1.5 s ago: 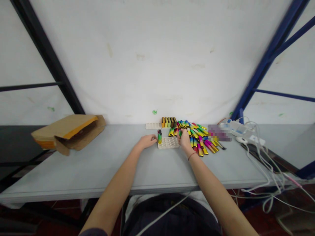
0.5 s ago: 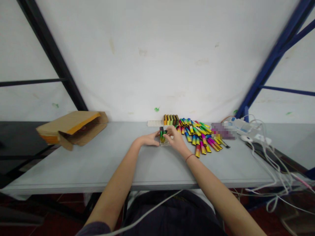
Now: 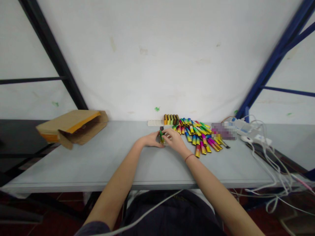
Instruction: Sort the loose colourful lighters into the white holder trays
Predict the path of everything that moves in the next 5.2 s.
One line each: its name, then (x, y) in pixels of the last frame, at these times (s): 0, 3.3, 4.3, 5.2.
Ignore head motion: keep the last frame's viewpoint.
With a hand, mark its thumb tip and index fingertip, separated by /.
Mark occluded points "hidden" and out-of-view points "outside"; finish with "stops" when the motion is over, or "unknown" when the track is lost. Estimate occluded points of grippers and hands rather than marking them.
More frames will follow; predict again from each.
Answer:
blue and yellow lighter: hidden (182, 129) (163, 135) (161, 138)
right hand: (164, 136)/(161, 134) (184, 124)/(182, 135) (163, 136)/(163, 131) (161, 136)/(161, 133)

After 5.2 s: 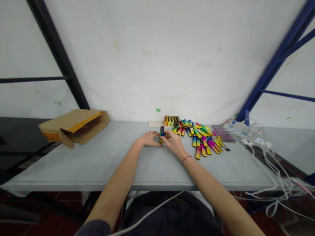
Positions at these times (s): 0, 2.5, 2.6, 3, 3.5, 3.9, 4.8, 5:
red and yellow lighter: hidden hidden hidden hidden (180, 130) (168, 135) stops

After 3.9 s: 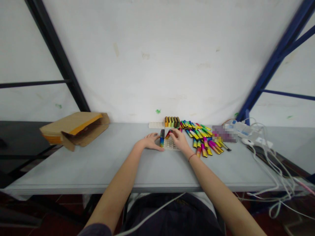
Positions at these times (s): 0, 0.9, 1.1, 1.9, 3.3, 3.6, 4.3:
magenta and yellow lighter: hidden hidden (206, 142) (193, 131) (191, 132) (184, 133) (167, 136)
right hand: (170, 133)/(169, 132) (204, 133)/(208, 130) (204, 139)/(210, 136) (196, 121)/(192, 132) (193, 125)/(191, 133) unknown

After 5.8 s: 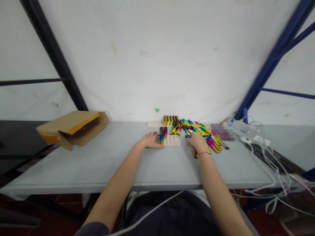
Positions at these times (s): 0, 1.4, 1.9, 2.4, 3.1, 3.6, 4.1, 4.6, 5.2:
blue and yellow lighter: (188, 136) hidden hidden hidden (166, 136) stops
red and yellow lighter: (196, 153) (196, 153) (196, 153) (196, 153) (196, 153) (196, 153) (191, 144) (188, 137) (184, 127)

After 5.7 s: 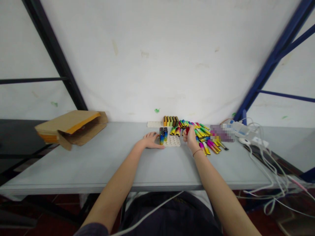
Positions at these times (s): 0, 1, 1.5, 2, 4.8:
red and yellow lighter: (187, 132) (188, 132) (178, 129) (167, 138) (165, 139)
right hand: (190, 124)/(187, 132) (191, 125)/(188, 133) (175, 127)/(174, 129) (167, 135)/(165, 132) unknown

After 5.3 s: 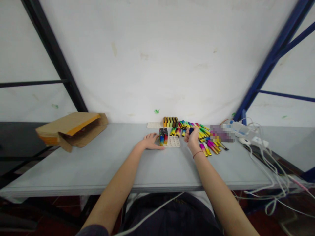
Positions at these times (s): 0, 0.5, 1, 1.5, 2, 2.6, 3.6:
blue and yellow lighter: (190, 132) (180, 132) (167, 139) stops
magenta and yellow lighter: (203, 149) (203, 149) (203, 149) (202, 147) (202, 145) (191, 140) (185, 132)
right hand: (193, 126)/(190, 132) (182, 124)/(178, 132) (169, 134)/(167, 135) (182, 133)/(181, 136) (199, 145)/(202, 145) (192, 141)/(193, 142) (188, 124)/(184, 134)

